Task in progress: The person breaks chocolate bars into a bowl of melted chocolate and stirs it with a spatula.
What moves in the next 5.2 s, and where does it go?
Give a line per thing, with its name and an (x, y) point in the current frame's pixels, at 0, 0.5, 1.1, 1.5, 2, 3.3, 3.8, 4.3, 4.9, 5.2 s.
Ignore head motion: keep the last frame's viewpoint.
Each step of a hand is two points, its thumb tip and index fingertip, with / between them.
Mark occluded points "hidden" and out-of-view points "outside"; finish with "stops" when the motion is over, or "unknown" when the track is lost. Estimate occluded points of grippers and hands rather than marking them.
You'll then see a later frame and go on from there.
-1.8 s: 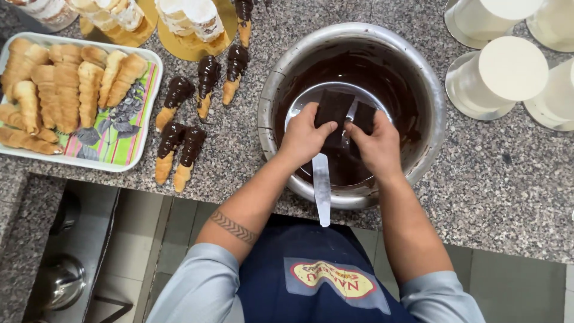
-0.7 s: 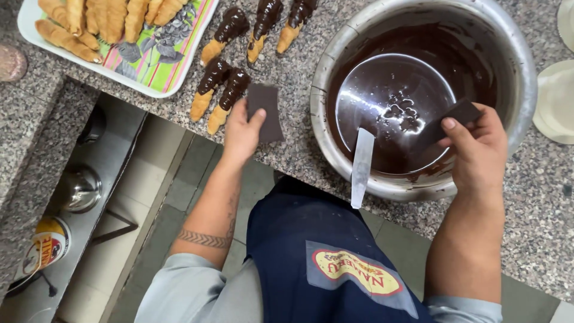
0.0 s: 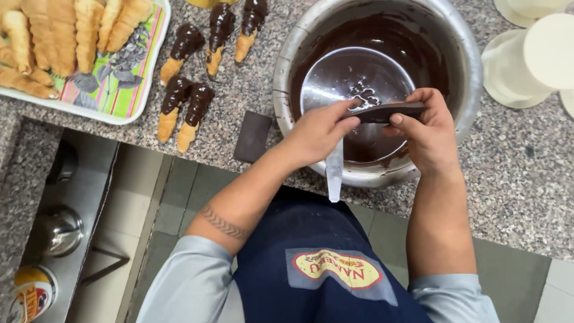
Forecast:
narrow dark chocolate bar: (384, 113) (397, 119) (391, 119) (383, 121) (385, 118) (387, 105) (390, 99) (384, 108) (382, 111) (376, 116)
left hand: (354, 120)/(355, 109) (369, 108)/(373, 107) (357, 128)/(383, 97) (369, 128)/(376, 114) (376, 123)/(367, 118) (382, 106)/(378, 100) (388, 95)/(371, 102) (375, 93)/(380, 87) (379, 120)/(382, 92) (379, 125)/(364, 115)
right hand: (396, 115)/(410, 98) (399, 123)/(411, 107) (385, 129)/(394, 106) (388, 132)/(389, 111) (382, 124)/(389, 117) (380, 114)/(390, 98) (384, 104)/(394, 101) (379, 119)/(390, 82) (379, 124)/(386, 113) (375, 126)/(383, 121)

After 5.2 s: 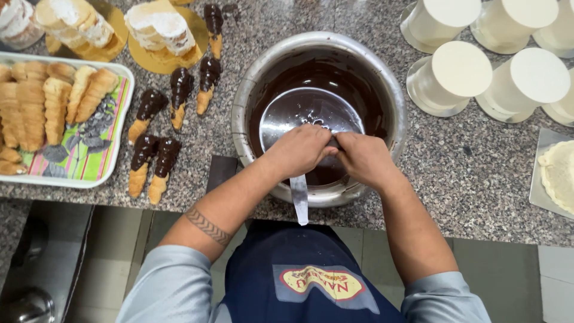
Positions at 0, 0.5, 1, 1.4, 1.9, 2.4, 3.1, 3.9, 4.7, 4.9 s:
narrow dark chocolate bar: (333, 142) (336, 141) (348, 130) (356, 123) (341, 122) (343, 125) (340, 118) hidden (338, 126) (333, 129)
left hand: (336, 150)/(322, 143) (339, 142)/(330, 145) (343, 125)/(334, 134) (334, 125)/(332, 117) (333, 119)/(330, 135) (321, 119)/(321, 111) (339, 121)/(336, 117) (333, 113)/(326, 116) (333, 129)/(325, 129) (329, 130)/(320, 132)
right hand: (334, 151)/(340, 146) (336, 153)/(337, 147) (345, 140)/(345, 129) (352, 125)/(352, 120) (342, 127)/(339, 118) (344, 127)/(346, 119) (337, 126)/(345, 125) (340, 126)/(341, 131) (332, 138)/(340, 134) (328, 137)/(342, 138)

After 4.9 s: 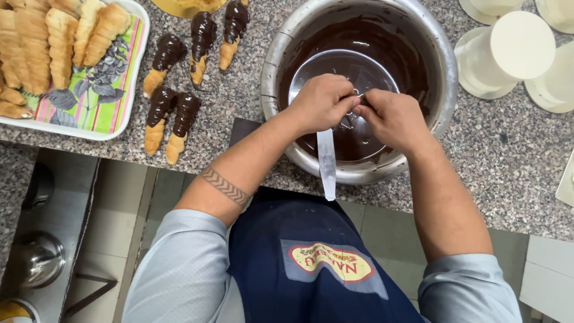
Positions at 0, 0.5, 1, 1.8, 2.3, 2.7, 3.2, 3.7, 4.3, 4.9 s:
wide dark chocolate slab: (244, 140) (244, 140) (244, 140) (244, 140) (219, 149) (204, 155) outside outside hidden hidden
narrow dark chocolate bar: (361, 99) (352, 89) (357, 94) hidden hidden hidden hidden hidden hidden hidden
left hand: (357, 99)/(346, 100) (346, 89)/(351, 77) (354, 89)/(354, 90) (279, 94)/(280, 80) (244, 156)/(215, 128) (214, 156)/(189, 132) outside outside (131, 278)/(150, 255) (209, 236)/(203, 228)
right hand: (354, 107)/(368, 109) (357, 107)/(361, 85) (359, 96)/(364, 95) (368, 132)/(379, 120) (285, 246)/(279, 229) (310, 262)/(312, 254) (290, 257)/(294, 257) (231, 221)/(236, 218) (263, 260)/(267, 249) (328, 193)/(347, 174)

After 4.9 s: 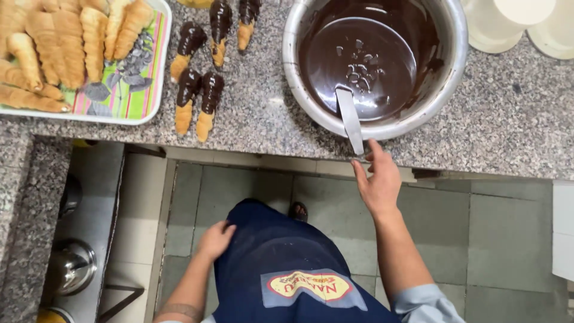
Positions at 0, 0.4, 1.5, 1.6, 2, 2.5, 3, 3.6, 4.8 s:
long metal spatula: (349, 117) (352, 102) (380, 86) (365, 103) (363, 103) (366, 117) (389, 113) (364, 96) (350, 126)
left hand: (233, 227)/(226, 221) (256, 195)/(256, 187) (284, 125)/(280, 118) stops
right hand: (352, 164)/(370, 143) (373, 114)/(374, 111) (389, 85)/(391, 79) (371, 103)/(370, 95) (369, 99)/(367, 96) (377, 110)/(375, 105) (396, 109)/(396, 101) (362, 103)/(363, 93) (359, 139)/(347, 122)

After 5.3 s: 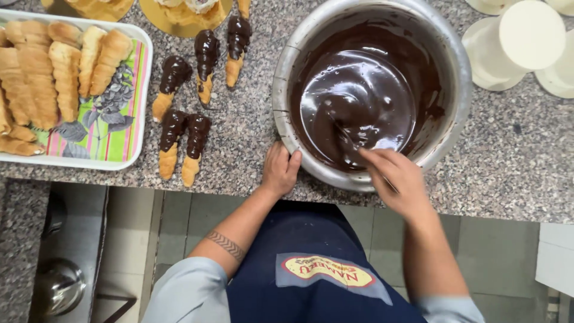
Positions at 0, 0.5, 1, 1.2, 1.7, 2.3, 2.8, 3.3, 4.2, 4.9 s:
long metal spatula: (361, 157) (381, 133) (391, 145) (427, 118) (365, 110) (370, 94) (450, 92) (458, 104) (384, 125) (396, 94)
right hand: (372, 166)/(364, 148) (390, 145)/(390, 131) (414, 154)/(411, 140) (436, 131)/(440, 114) (369, 122)/(369, 103) (378, 113)/(377, 94) (460, 109)/(467, 91) (473, 113)/(473, 95) (394, 137)/(391, 120) (402, 118)/(404, 100)

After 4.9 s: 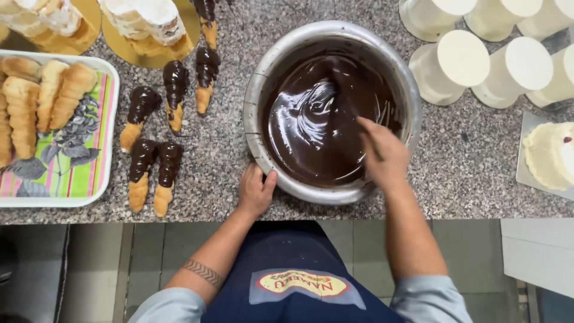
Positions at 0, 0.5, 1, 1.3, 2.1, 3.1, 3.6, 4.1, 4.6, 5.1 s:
long metal spatula: (354, 115) (354, 136) (363, 131) (323, 146) (339, 168) (336, 166) (334, 167) (342, 171) (328, 147) (323, 127)
right hand: (362, 135)/(361, 119) (357, 149)/(352, 135) (371, 150)/(367, 135) (335, 155)/(328, 144) (353, 180)/(348, 164) (343, 183)/(338, 165) (344, 180)/(337, 162) (353, 182)/(345, 166) (340, 158)/(331, 144) (339, 136)/(333, 123)

